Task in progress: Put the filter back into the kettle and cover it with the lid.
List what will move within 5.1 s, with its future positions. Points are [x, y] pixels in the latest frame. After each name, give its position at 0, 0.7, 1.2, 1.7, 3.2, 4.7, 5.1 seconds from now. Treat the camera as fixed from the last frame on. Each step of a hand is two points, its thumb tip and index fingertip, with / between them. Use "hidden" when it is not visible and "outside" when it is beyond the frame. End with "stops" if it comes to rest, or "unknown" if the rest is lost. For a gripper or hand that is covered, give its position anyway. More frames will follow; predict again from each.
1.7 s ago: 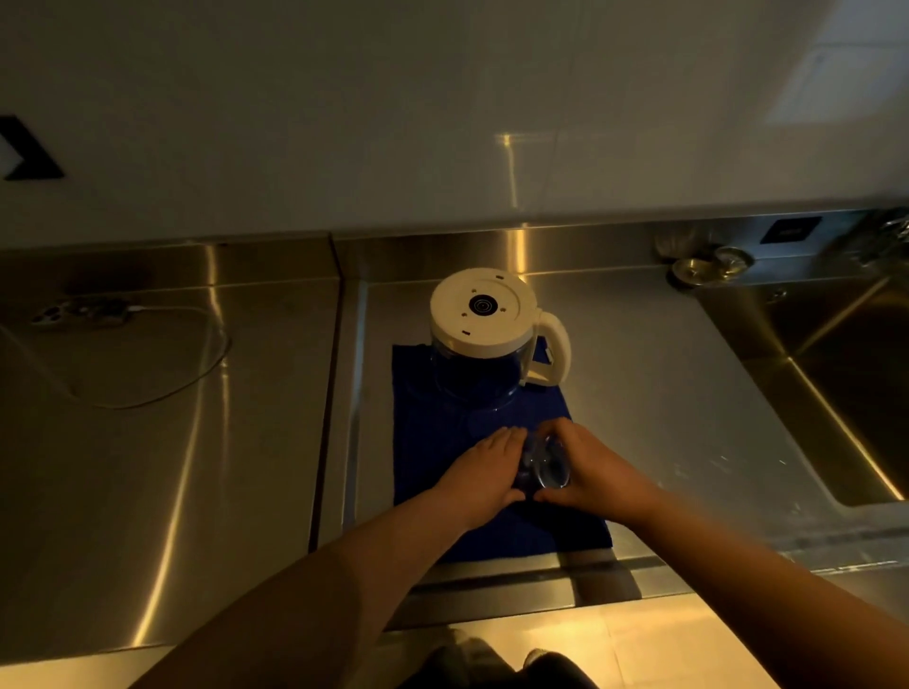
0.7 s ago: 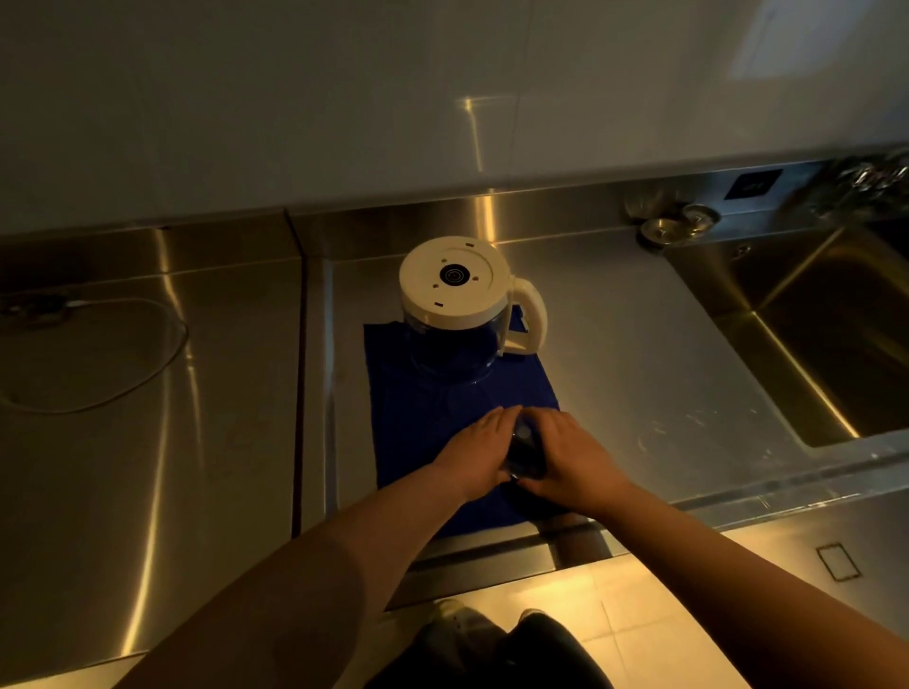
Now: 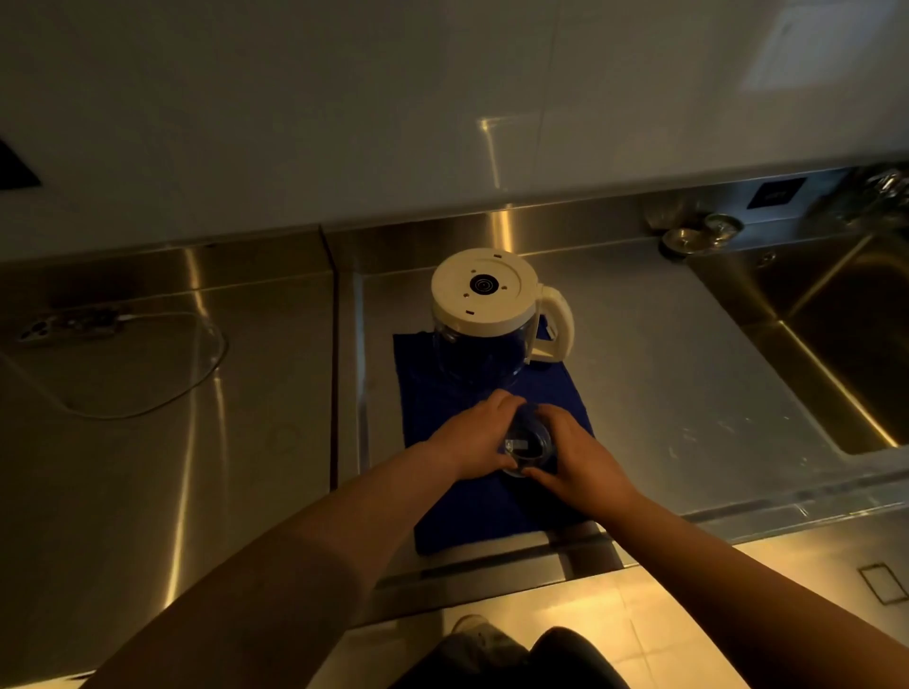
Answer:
glass kettle with cream handle: [486, 325] [486, 325] [486, 325] [495, 310] [490, 303] [467, 324] [471, 306]
left hand: [523, 461]/[527, 399] [503, 342]/[509, 279] [503, 336]/[501, 283] [499, 318]/[499, 276] [490, 301]/[494, 264] [474, 309]/[458, 244] [483, 349]/[464, 274]
right hand: [518, 467]/[526, 408] [552, 345]/[525, 280] [557, 340]/[511, 292] [547, 327]/[511, 290] [582, 311]/[562, 324] [553, 320]/[513, 337] [546, 320]/[507, 325]

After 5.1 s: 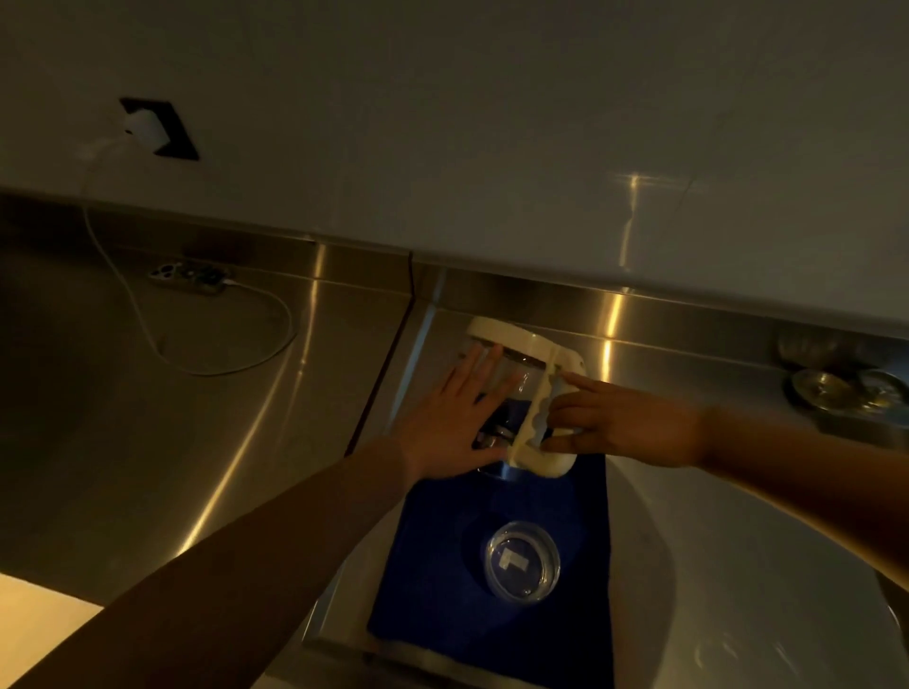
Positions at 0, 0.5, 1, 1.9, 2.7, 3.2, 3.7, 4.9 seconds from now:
glass kettle with cream handle: [511, 401] [543, 388] [554, 391] [516, 376] [509, 385] [542, 399] [557, 407] [555, 415]
short clear drinking glass: [521, 561] [521, 561] [521, 561] [521, 561] [521, 561] [521, 561] [521, 561] [537, 571]
left hand: [510, 450]/[516, 365] [536, 446]/[548, 373] [543, 449]/[560, 378] [503, 422]/[529, 331] [508, 427]/[521, 352] [540, 444]/[563, 383] [551, 449]/[579, 393] [542, 611]/[553, 515]
right hand: [592, 446]/[542, 439] [599, 446]/[561, 413] [575, 479]/[547, 425] [550, 409]/[556, 374] [570, 449]/[520, 381] [591, 478]/[569, 413] [596, 491]/[585, 426] [576, 462]/[557, 423]

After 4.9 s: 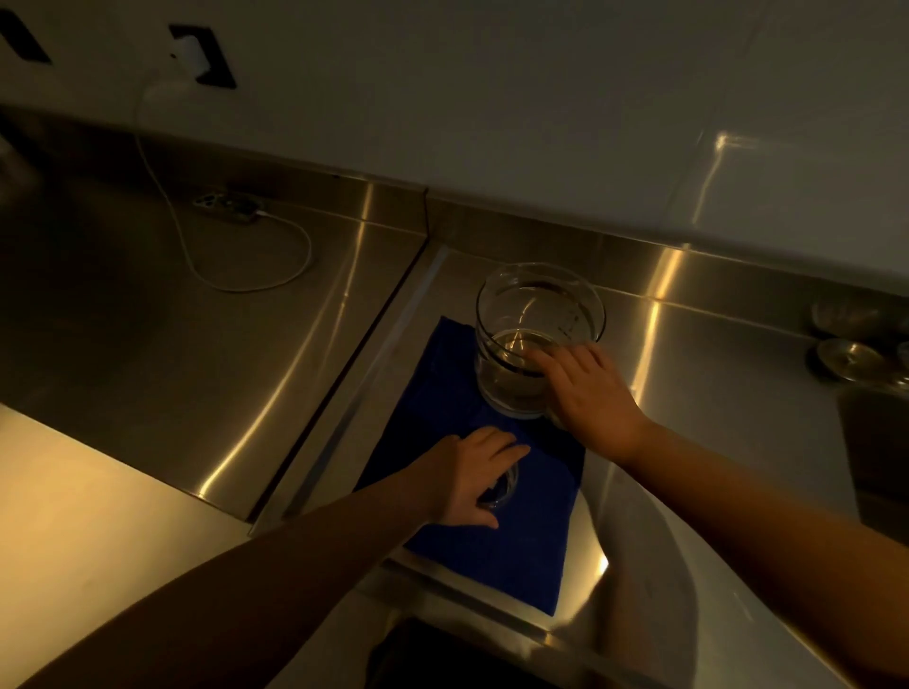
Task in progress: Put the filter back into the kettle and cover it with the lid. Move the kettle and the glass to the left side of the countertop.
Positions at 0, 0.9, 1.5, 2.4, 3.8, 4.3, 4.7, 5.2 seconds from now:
glass kettle with cream handle: [534, 341] [427, 292] outside outside outside outside outside outside
short clear drinking glass: [497, 483] [340, 412] outside outside outside outside stops
left hand: [498, 521]/[523, 439] [343, 431]/[358, 362] outside outside outside outside outside outside
right hand: [551, 390]/[534, 348] [410, 326]/[396, 310] outside outside outside outside outside outside

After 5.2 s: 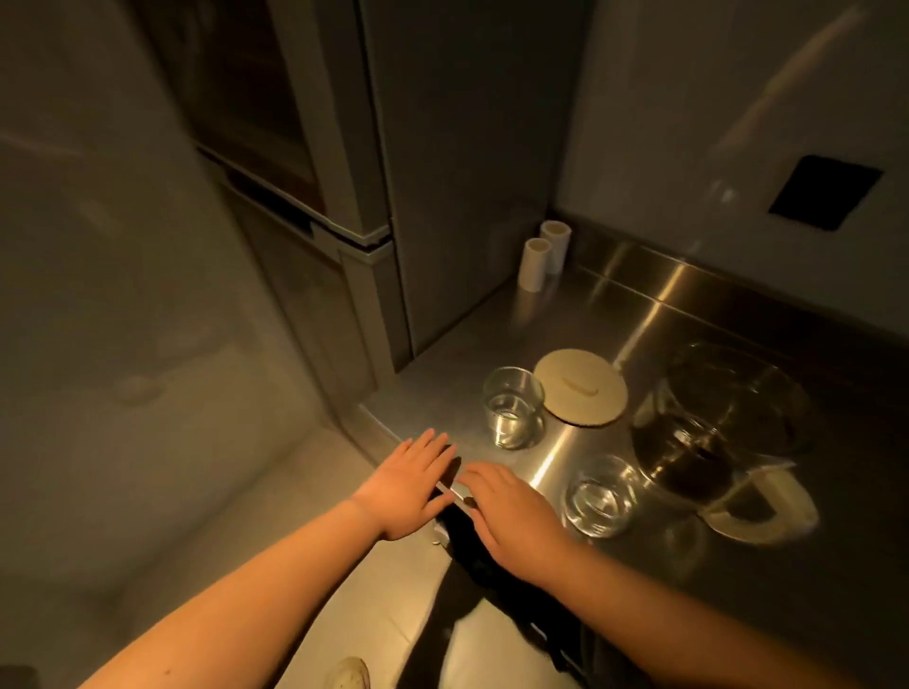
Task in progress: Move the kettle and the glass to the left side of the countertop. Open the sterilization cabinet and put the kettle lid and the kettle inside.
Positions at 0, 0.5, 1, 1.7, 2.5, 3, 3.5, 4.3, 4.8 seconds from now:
sterilization cabinet lower door: [305, 320] [305, 320] [305, 320] [305, 320] [274, 316] [205, 326] [195, 354] [192, 420] [211, 443]
left hand: [455, 491]/[456, 438] [381, 426]/[405, 396] [364, 399]/[397, 374] [242, 239]/[259, 201] [229, 243]/[238, 197] [167, 254]/[192, 215] [135, 280]/[180, 254] [170, 333]/[236, 301] [254, 311]/[302, 301]
right hand: [468, 504]/[452, 468] [399, 441]/[418, 404] [371, 414]/[403, 387] [249, 243]/[268, 200] [251, 255]/[255, 206] [182, 250]/[196, 208] [145, 278]/[176, 246] [134, 319]/[175, 279] [215, 309]/[251, 275]

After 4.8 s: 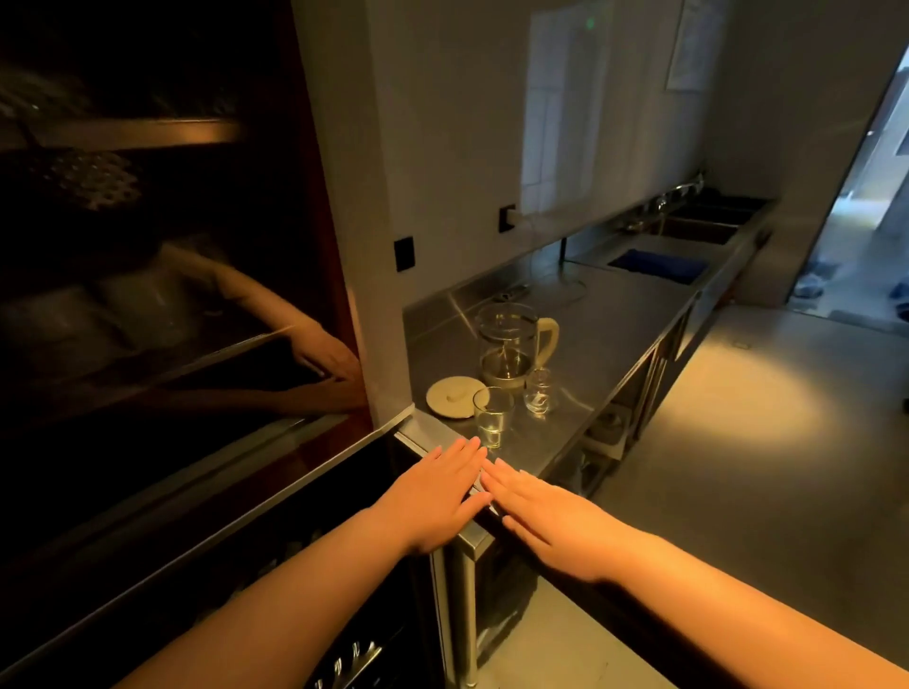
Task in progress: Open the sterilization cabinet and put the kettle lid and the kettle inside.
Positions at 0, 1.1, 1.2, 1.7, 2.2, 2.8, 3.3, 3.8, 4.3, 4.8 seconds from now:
glass kettle with cream handle: [507, 342] [507, 342] [507, 342] [507, 344] [507, 344] [507, 345] [505, 346] [506, 332] [540, 274] [655, 246]
round cream kettle lid: [457, 396] [457, 396] [457, 396] [457, 396] [457, 398] [457, 402] [458, 402] [451, 358] [475, 308] [534, 313]
sterilization cabinet lower door: [582, 604] [612, 333] stops
left hand: [491, 489]/[488, 440] [487, 360]/[480, 346] [481, 363]/[476, 350] [469, 390]/[474, 377] [457, 405]/[467, 381] [461, 407]/[467, 384] [461, 402]/[470, 386] [461, 372]/[466, 344] [481, 329]/[491, 294] [546, 338]/[565, 283]
right hand: [498, 515]/[472, 465] [510, 349]/[506, 321] [506, 346]/[502, 319] [506, 353]/[495, 328] [508, 352]/[499, 335] [502, 342]/[501, 337] [500, 338]/[499, 339] [502, 330]/[502, 329] [540, 279]/[539, 280] [664, 259]/[665, 257]

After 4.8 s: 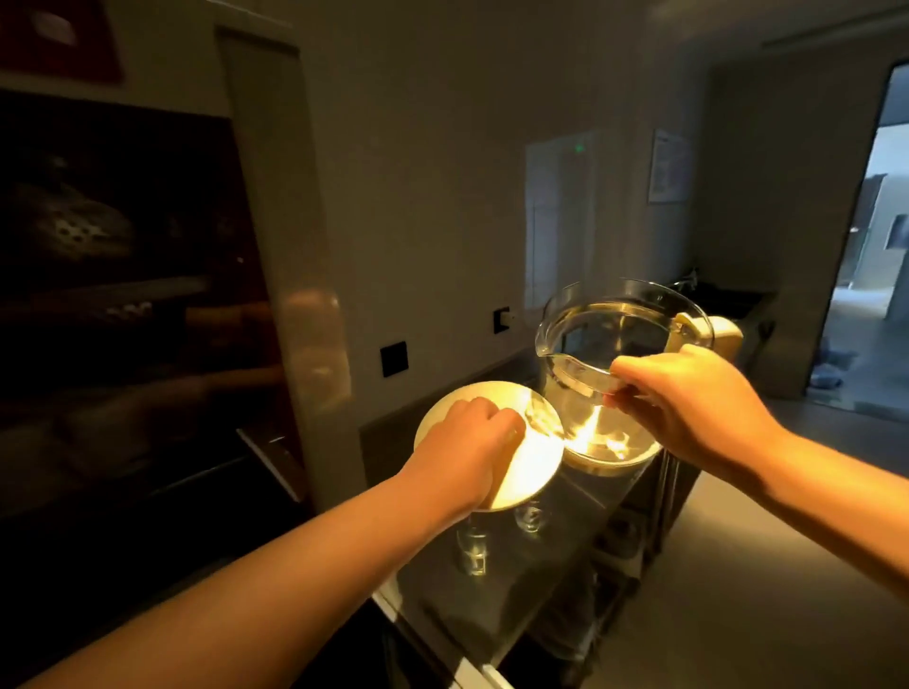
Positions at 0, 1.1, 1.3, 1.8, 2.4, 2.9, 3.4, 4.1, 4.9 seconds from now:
glass kettle with cream handle: [615, 372] outside outside outside outside outside outside outside outside
round cream kettle lid: [490, 445] outside outside outside outside outside outside outside outside
left hand: [502, 473]/[520, 413] outside outside outside outside outside outside outside outside
right hand: [608, 400]/[610, 396] outside outside outside outside outside outside outside outside

